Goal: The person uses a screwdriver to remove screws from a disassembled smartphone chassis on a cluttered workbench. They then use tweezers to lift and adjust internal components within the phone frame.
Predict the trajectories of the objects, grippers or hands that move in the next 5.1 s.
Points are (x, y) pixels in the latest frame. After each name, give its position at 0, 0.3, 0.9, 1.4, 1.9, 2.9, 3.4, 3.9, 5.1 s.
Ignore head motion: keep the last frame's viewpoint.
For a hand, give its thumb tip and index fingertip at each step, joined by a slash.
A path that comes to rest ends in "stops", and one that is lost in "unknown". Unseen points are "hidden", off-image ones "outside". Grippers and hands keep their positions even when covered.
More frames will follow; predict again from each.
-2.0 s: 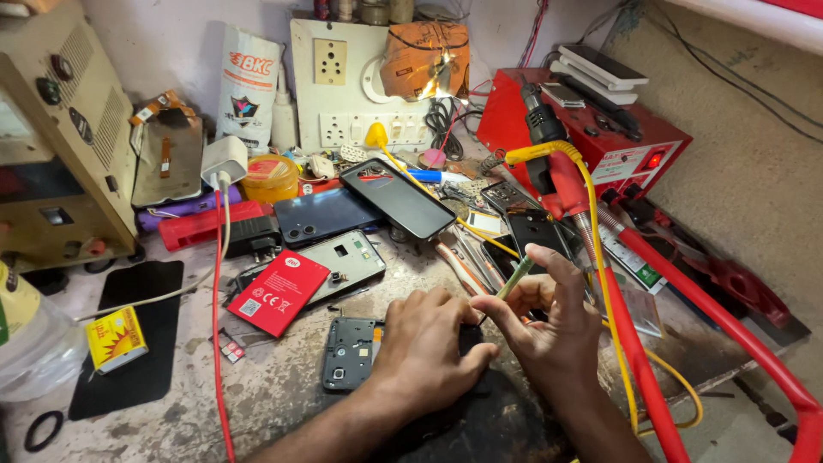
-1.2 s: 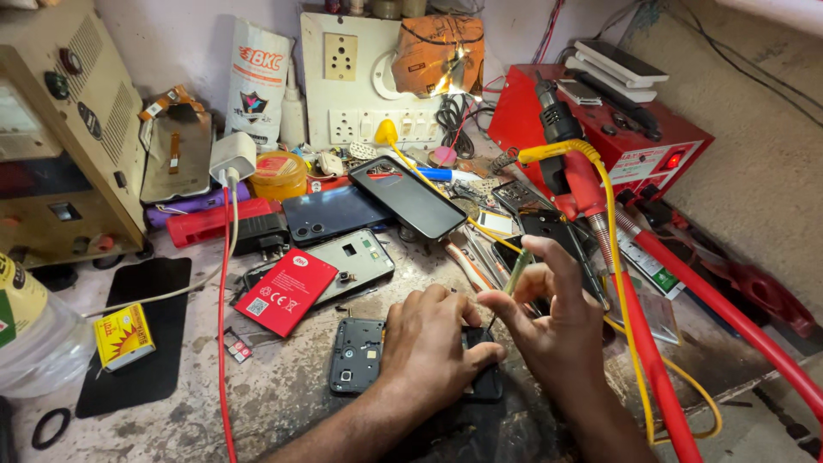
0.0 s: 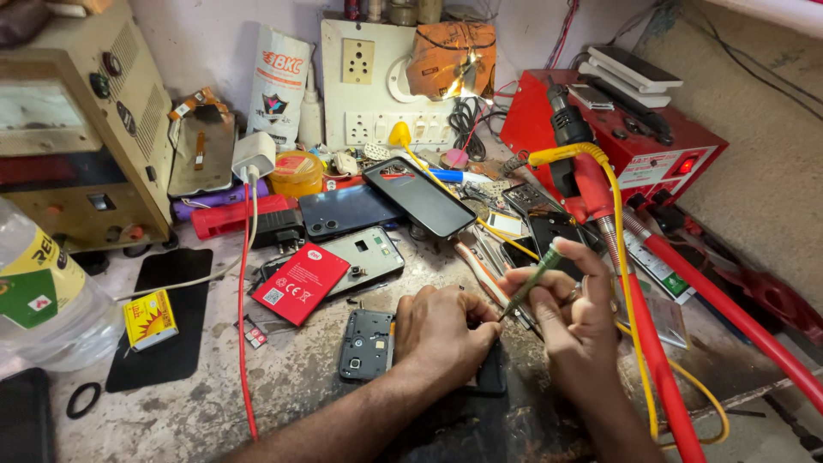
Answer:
green precision screwdriver: (529, 283) (521, 284) (532, 276) (558, 286) (546, 293) (521, 302) (529, 304) (526, 293) (531, 299)
left hand: (498, 327)/(494, 325) (486, 324)/(495, 318) (491, 325)/(491, 325) (475, 296)/(465, 295) (456, 323)/(440, 309) (478, 406)/(459, 347) (487, 404)/(491, 354) (515, 323)/(525, 316) (518, 329)/(513, 323)
right hand: (524, 293)/(556, 246) (516, 299)/(550, 247) (524, 293)/(566, 238) (546, 296)/(606, 251) (525, 307)/(580, 252) (492, 326)/(542, 267) (522, 322)/(556, 269) (507, 305)/(537, 273) (501, 319)/(551, 269)

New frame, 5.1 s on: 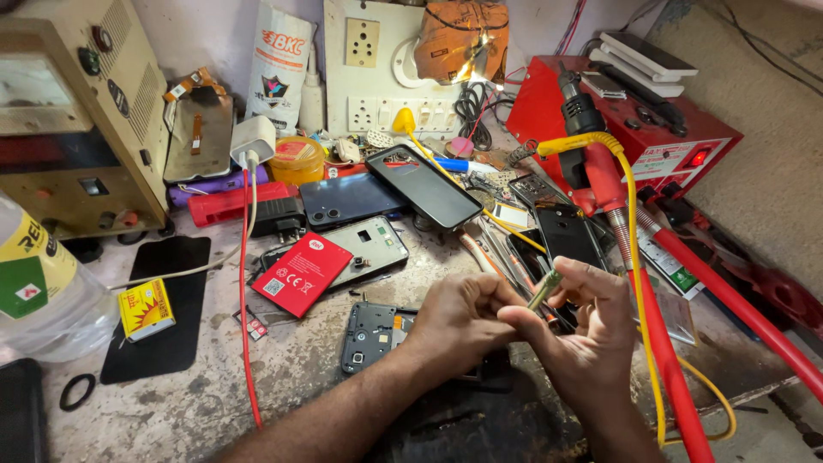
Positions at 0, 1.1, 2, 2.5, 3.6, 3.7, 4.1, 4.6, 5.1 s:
green precision screwdriver: (540, 296) (541, 299) (547, 301) (545, 302) (585, 296) (581, 297) (575, 296) (558, 328) (549, 327)
left hand: (526, 326)/(520, 319) (503, 355)/(502, 340) (506, 347)/(501, 339) (507, 349)/(499, 340) (503, 331)/(497, 313) (503, 305)/(493, 294) (477, 297)/(477, 300) (481, 420)/(472, 351) (483, 419)/(472, 351)
right hand: (509, 316)/(562, 266) (536, 314)/(576, 263) (525, 321)/(583, 261) (516, 321)/(580, 264) (558, 304)/(636, 266) (556, 306)/(633, 265) (549, 313)/(618, 262) (535, 347)/(600, 293) (520, 347)/(584, 294)

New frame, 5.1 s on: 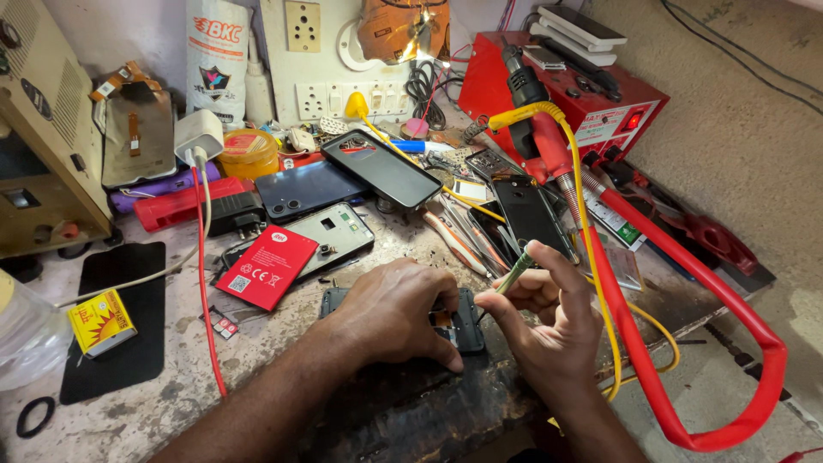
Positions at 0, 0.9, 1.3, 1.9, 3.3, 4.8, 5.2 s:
green precision screwdriver: (508, 280) (500, 276) (501, 276) (502, 277) (503, 279) (530, 278) (556, 282)
left hand: (456, 373)/(441, 314) (477, 326)/(480, 314) (462, 318)/(469, 300) (467, 333)/(468, 319) (463, 324)/(470, 316) (471, 325)/(465, 318) (455, 266)/(447, 259)
right hand: (483, 303)/(536, 246) (476, 297)/(515, 242) (472, 301)/(525, 236) (477, 294)/(516, 245) (486, 300)/(523, 243) (510, 296)/(567, 241) (541, 285)/(602, 243)

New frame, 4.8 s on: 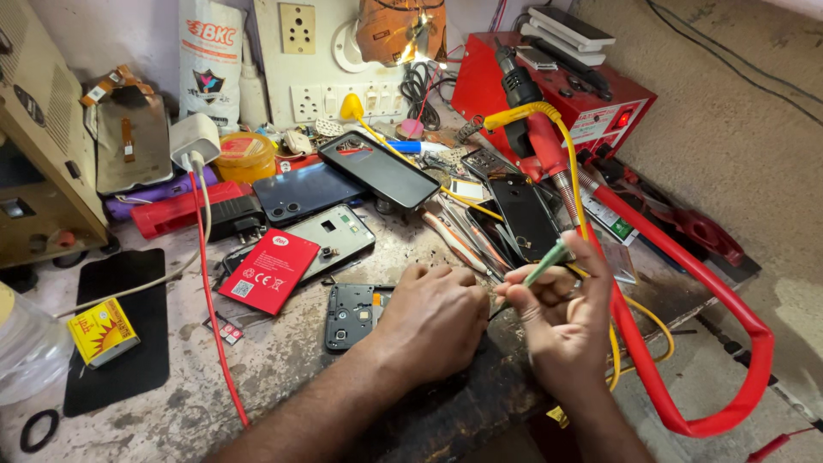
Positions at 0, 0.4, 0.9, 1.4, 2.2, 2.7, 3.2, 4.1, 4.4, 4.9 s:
green precision screwdriver: (534, 274) (559, 277) (531, 294) (521, 302) (517, 305) (526, 298) (513, 296) (513, 305) (519, 312) (515, 306)
left hand: (477, 322)/(470, 315) (459, 264)/(450, 258) (463, 321)/(455, 307) (472, 367)/(468, 324) (509, 333)/(511, 314) (512, 340)/(521, 314) (504, 337)/(499, 325) (481, 359)/(481, 338) (481, 354)/(477, 341) (480, 361)/(480, 339)
right hand: (514, 292)/(569, 237) (544, 281)/(602, 238) (506, 313)/(567, 259) (493, 317)/(553, 264) (525, 300)/(538, 273) (520, 306)/(547, 277) (492, 311)/(537, 264) (509, 332)/(541, 275) (499, 340)/(548, 281) (504, 336)/(548, 272)

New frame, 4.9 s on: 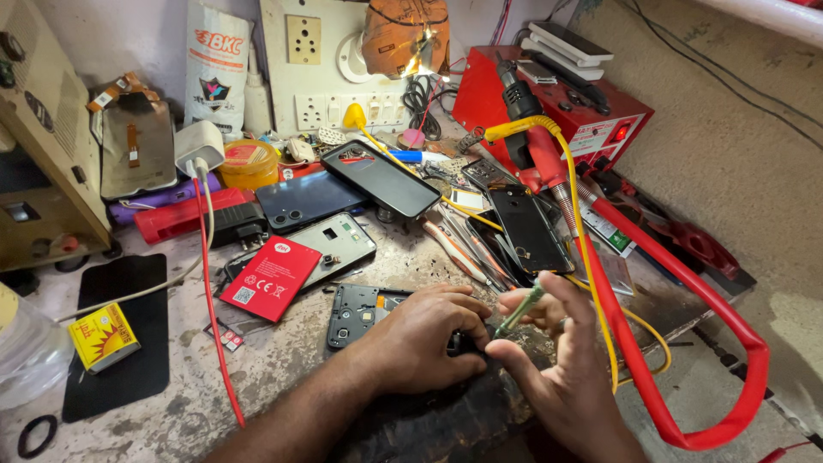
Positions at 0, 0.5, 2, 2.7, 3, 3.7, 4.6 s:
green precision screwdriver: (514, 316) (514, 309) (487, 253) (473, 242) (492, 246) (489, 244) (496, 245)
left hand: (480, 371)/(480, 349) (478, 363)/(480, 347) (444, 291)/(444, 290) (472, 270)/(484, 266) (479, 280)/(481, 272) (482, 276)/(488, 269) (488, 277)/(490, 261)
right hand: (503, 346)/(547, 283) (506, 341)/(549, 273) (471, 271)/(509, 216) (458, 249)/(484, 216) (481, 258)/(503, 234) (472, 260)/(501, 223) (480, 259)/(508, 227)

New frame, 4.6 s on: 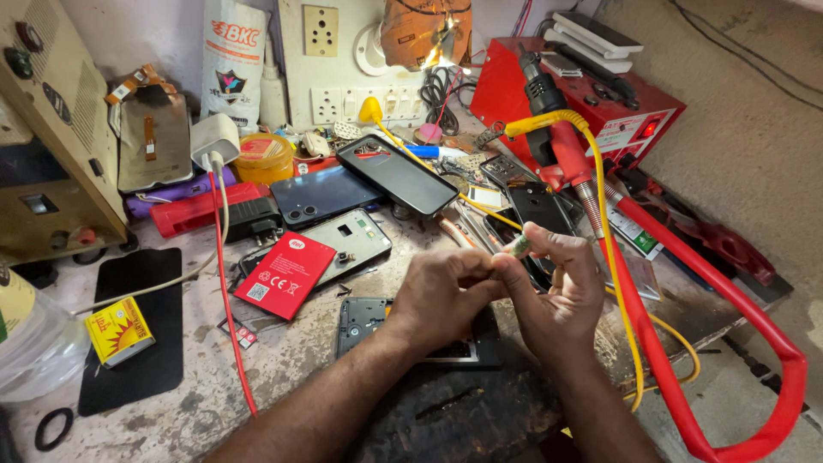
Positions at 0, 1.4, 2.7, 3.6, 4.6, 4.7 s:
green precision screwdriver: (516, 250) (483, 272) (538, 257) (496, 280) (490, 272) (492, 274)
left hand: (507, 282)/(509, 266) (453, 327)/(453, 314) (453, 292)/(447, 293) (448, 404)/(448, 320) (477, 305)/(484, 298) (478, 305)/(480, 293)
right hand: (499, 263)/(529, 232) (478, 287)/(503, 234) (534, 263)/(587, 223) (481, 296)/(520, 238) (473, 289)/(502, 255) (469, 289)/(499, 255)

